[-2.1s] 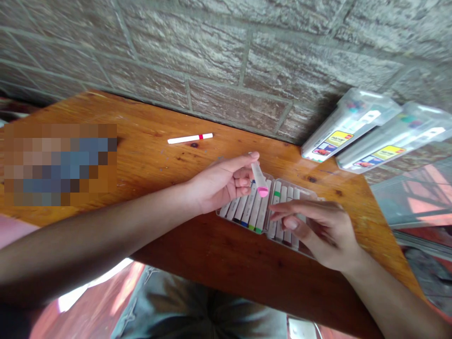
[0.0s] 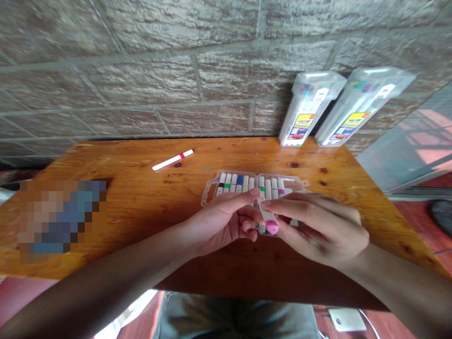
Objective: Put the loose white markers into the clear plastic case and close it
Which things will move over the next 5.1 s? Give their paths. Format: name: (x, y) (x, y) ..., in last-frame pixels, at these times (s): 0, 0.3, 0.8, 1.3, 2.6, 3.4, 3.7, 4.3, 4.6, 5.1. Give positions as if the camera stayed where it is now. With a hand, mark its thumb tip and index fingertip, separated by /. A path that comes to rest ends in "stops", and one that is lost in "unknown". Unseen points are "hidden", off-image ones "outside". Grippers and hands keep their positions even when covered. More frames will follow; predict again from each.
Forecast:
white marker with pink end: (267, 214) (253, 208) (271, 211) (287, 192) (288, 203) (288, 203) (287, 203) (291, 205) (292, 210) (292, 210)
left hand: (261, 189)/(264, 208) (259, 191)/(260, 198) (290, 209)/(287, 205) (290, 199)/(284, 187) (294, 239)/(299, 233) (293, 239)/(298, 233) (293, 237)/(298, 233) (304, 255)/(306, 234) (258, 179)/(264, 178) (179, 159)/(177, 160)
right hand: (267, 219)/(264, 212) (265, 224)/(253, 220) (272, 181)/(266, 171) (287, 166)/(283, 157) (284, 185)/(286, 184) (283, 189)/(287, 187) (283, 189)/(288, 187) (284, 174)/(292, 179) (288, 162)/(295, 171) (290, 159)/(293, 168)

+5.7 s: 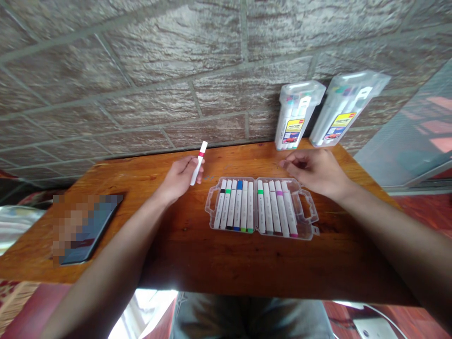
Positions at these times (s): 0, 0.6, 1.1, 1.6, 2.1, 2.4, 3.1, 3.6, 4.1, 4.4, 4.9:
white marker with red band: (198, 164) (219, 168) (226, 163) (246, 165) (251, 166) (251, 167) (250, 173) stops
left hand: (197, 158)/(200, 167) (229, 167)/(234, 166) (234, 156)/(236, 160) (232, 172)/(237, 163) (234, 177)/(241, 163) (232, 176)/(241, 164) (234, 177)/(243, 174) stops
right hand: (282, 165)/(284, 170) (273, 167)/(279, 178) (239, 173)/(241, 183) (265, 161)/(265, 162) (268, 158)/(271, 162) (267, 159)/(271, 162) stops

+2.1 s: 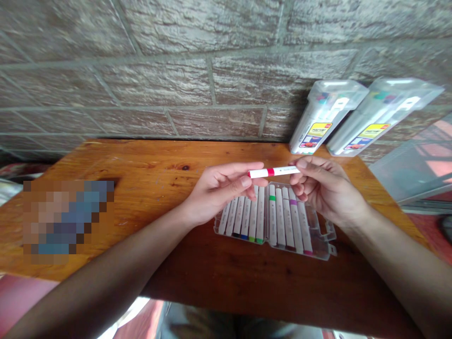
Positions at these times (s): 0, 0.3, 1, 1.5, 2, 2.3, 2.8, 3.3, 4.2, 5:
white marker with red band: (278, 171) (279, 173) (277, 181) stops
left hand: (253, 181)/(262, 165) (251, 179)/(262, 166) (255, 181)/(264, 179) stops

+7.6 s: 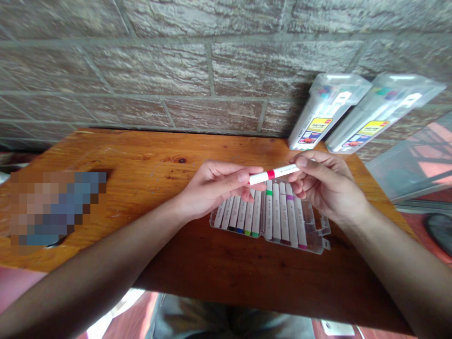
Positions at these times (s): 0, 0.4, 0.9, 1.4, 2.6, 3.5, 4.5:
left hand: (252, 176)/(262, 169) (253, 172)/(262, 171) (257, 184)/(263, 169) (258, 189)/(262, 169) (254, 174)/(259, 164) stops

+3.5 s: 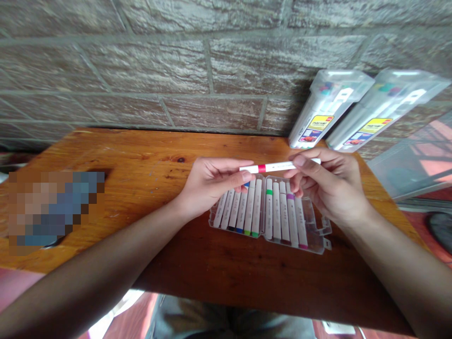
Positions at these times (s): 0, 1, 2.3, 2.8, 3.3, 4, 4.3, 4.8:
white marker with red band: (280, 167) (278, 168) (274, 172) (274, 173) (274, 172) (272, 174) (271, 178) (272, 190)
left hand: (256, 177)/(255, 163) (254, 174)/(254, 166) (259, 181)/(251, 174) (254, 175)/(249, 174) (256, 178)/(253, 172) (256, 178)/(254, 174) (259, 184)/(256, 177) (263, 191)/(263, 190)
right hand: (294, 159)/(293, 161) (292, 161)/(292, 165) (285, 167)/(284, 173) (284, 168)/(284, 175) (285, 166)/(284, 174) (282, 170)/(281, 176) (274, 179)/(276, 179) (260, 197)/(266, 194)

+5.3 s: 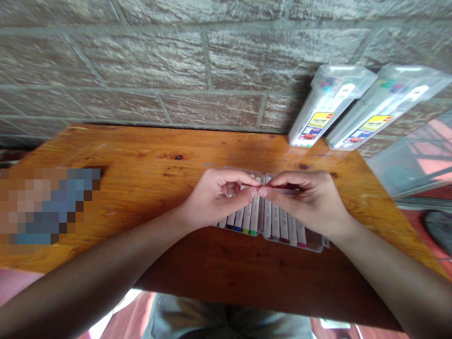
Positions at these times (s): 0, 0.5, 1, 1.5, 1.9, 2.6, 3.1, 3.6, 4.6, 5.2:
left hand: (263, 193)/(264, 192) (262, 189)/(257, 186) (263, 184)/(253, 180) (261, 189)/(262, 191) (259, 194)/(262, 191) (260, 188)/(262, 190) (260, 196)/(258, 193) (262, 190)/(260, 195) (264, 193)/(264, 190) (266, 193)/(260, 188)
right hand: (258, 196)/(264, 197) (260, 196)/(263, 186) (265, 184)/(265, 180) (257, 198)/(265, 193) (257, 195)/(265, 195) (257, 200)/(263, 193) (260, 195)/(263, 194) (257, 203)/(264, 198) (259, 202)/(263, 191) (261, 197)/(264, 188)

